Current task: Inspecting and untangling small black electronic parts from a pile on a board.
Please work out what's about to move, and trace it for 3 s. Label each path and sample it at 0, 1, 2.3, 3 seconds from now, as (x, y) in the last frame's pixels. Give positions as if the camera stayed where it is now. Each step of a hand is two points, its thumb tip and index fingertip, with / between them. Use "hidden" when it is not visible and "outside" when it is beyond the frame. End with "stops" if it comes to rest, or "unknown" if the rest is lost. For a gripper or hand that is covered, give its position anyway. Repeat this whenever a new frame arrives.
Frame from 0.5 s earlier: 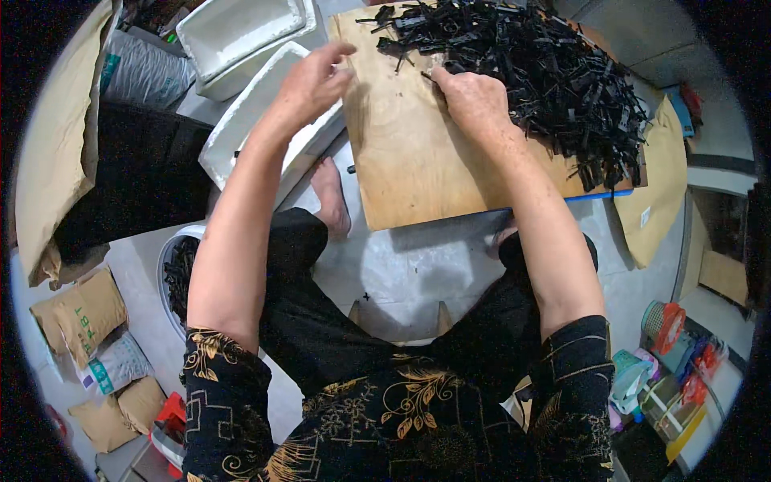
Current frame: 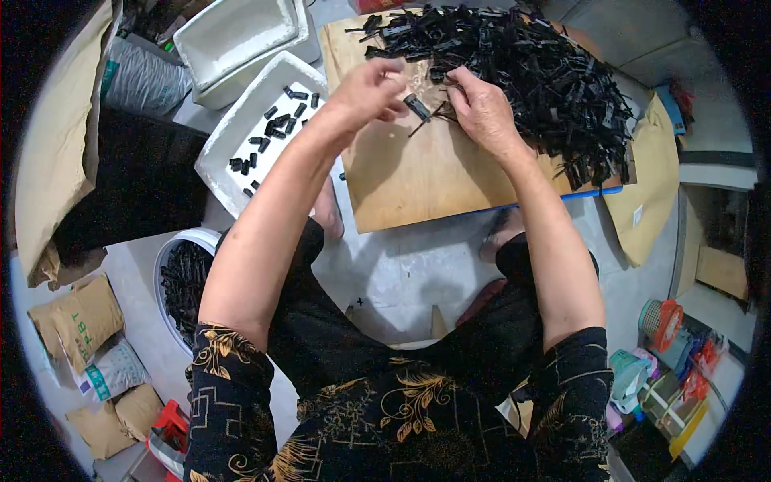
small black plastic part with thin stem: (417, 107) (446, 79) (480, 88) (421, 65)
small metal blade tool: (448, 81) (467, 78) (492, 91) (481, 71)
left hand: (409, 77)/(405, 69) (455, 114)/(446, 69) (484, 102)/(494, 78) (420, 70)/(424, 48)
right hand: (453, 89)/(453, 78) (448, 80)/(449, 93) (494, 88)/(479, 83) (463, 74)/(456, 77)

